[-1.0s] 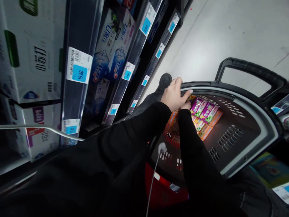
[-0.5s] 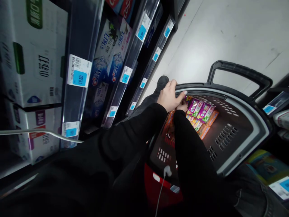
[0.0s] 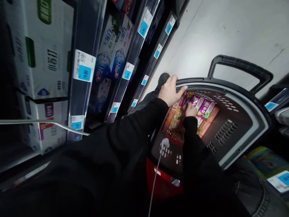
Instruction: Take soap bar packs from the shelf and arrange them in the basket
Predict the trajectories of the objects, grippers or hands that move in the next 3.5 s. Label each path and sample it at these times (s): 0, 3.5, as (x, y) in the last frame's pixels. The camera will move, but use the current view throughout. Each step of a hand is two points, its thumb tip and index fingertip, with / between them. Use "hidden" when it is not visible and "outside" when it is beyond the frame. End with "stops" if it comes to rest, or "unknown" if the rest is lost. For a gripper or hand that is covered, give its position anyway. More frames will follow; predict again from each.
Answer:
left hand: (187, 86)/(179, 83) (184, 111)/(190, 103)
right hand: (189, 104)/(185, 106) (193, 95)/(197, 97)

